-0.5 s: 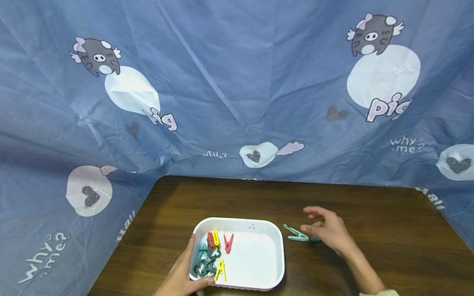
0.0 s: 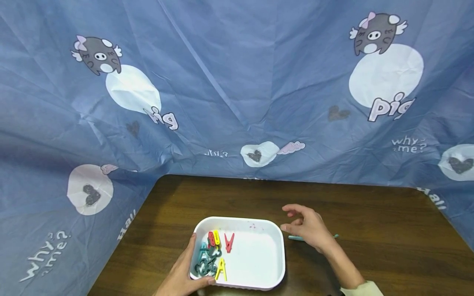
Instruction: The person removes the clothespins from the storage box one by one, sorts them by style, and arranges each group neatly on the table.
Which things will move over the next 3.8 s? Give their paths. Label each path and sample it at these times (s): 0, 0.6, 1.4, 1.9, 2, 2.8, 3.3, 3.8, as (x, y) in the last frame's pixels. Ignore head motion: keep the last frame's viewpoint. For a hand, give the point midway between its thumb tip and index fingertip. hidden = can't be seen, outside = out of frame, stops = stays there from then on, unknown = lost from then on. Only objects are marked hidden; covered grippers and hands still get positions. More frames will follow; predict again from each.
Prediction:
right hand: (277, 214) (256, 217) (239, 225) (232, 231) (231, 232) (227, 236) (226, 238) (225, 242)

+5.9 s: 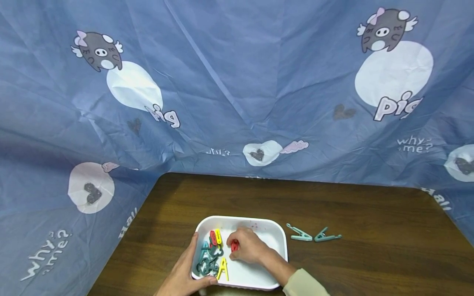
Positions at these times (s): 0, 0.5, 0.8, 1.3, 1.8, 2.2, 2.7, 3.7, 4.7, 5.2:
red clothespin: (235, 246) (235, 245) (236, 244) (237, 241) (239, 238) (245, 237) (256, 236) (278, 241) (297, 249) (302, 256)
right hand: (228, 247) (229, 247) (229, 246) (229, 242) (232, 238) (237, 237) (248, 236) (268, 240) (285, 246) (290, 253)

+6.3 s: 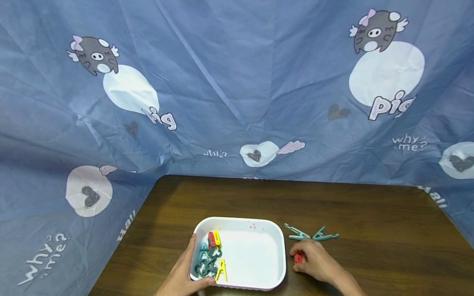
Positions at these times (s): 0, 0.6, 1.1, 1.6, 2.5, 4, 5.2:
right hand: (287, 258) (285, 257) (286, 254) (288, 246) (269, 236) (234, 249) (227, 258)

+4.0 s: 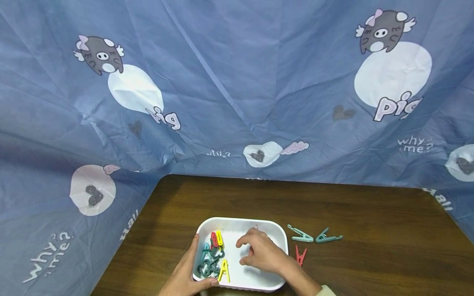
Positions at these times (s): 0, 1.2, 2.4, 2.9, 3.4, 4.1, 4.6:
right hand: (236, 249) (230, 258) (227, 261) (224, 264) (227, 264) stops

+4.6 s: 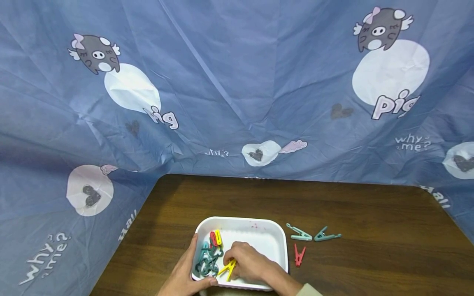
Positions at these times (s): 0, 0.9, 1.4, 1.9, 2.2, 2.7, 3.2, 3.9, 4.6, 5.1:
yellow clothespin: (229, 268) (241, 258) (250, 253) (262, 247) (268, 244) (283, 240) (302, 243) (315, 252) (315, 258) (315, 259)
right hand: (227, 266) (238, 255) (246, 250) (257, 244) (262, 241) (276, 238) (294, 241) (306, 249) (307, 256) (307, 257)

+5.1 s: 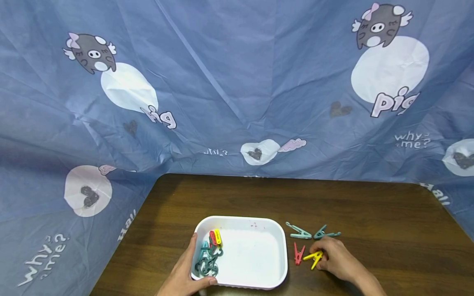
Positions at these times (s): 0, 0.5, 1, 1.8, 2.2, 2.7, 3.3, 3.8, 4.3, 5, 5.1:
right hand: (307, 256) (309, 252) (300, 239) (247, 236) (226, 248) (214, 255) (205, 258) (203, 260) (203, 261) stops

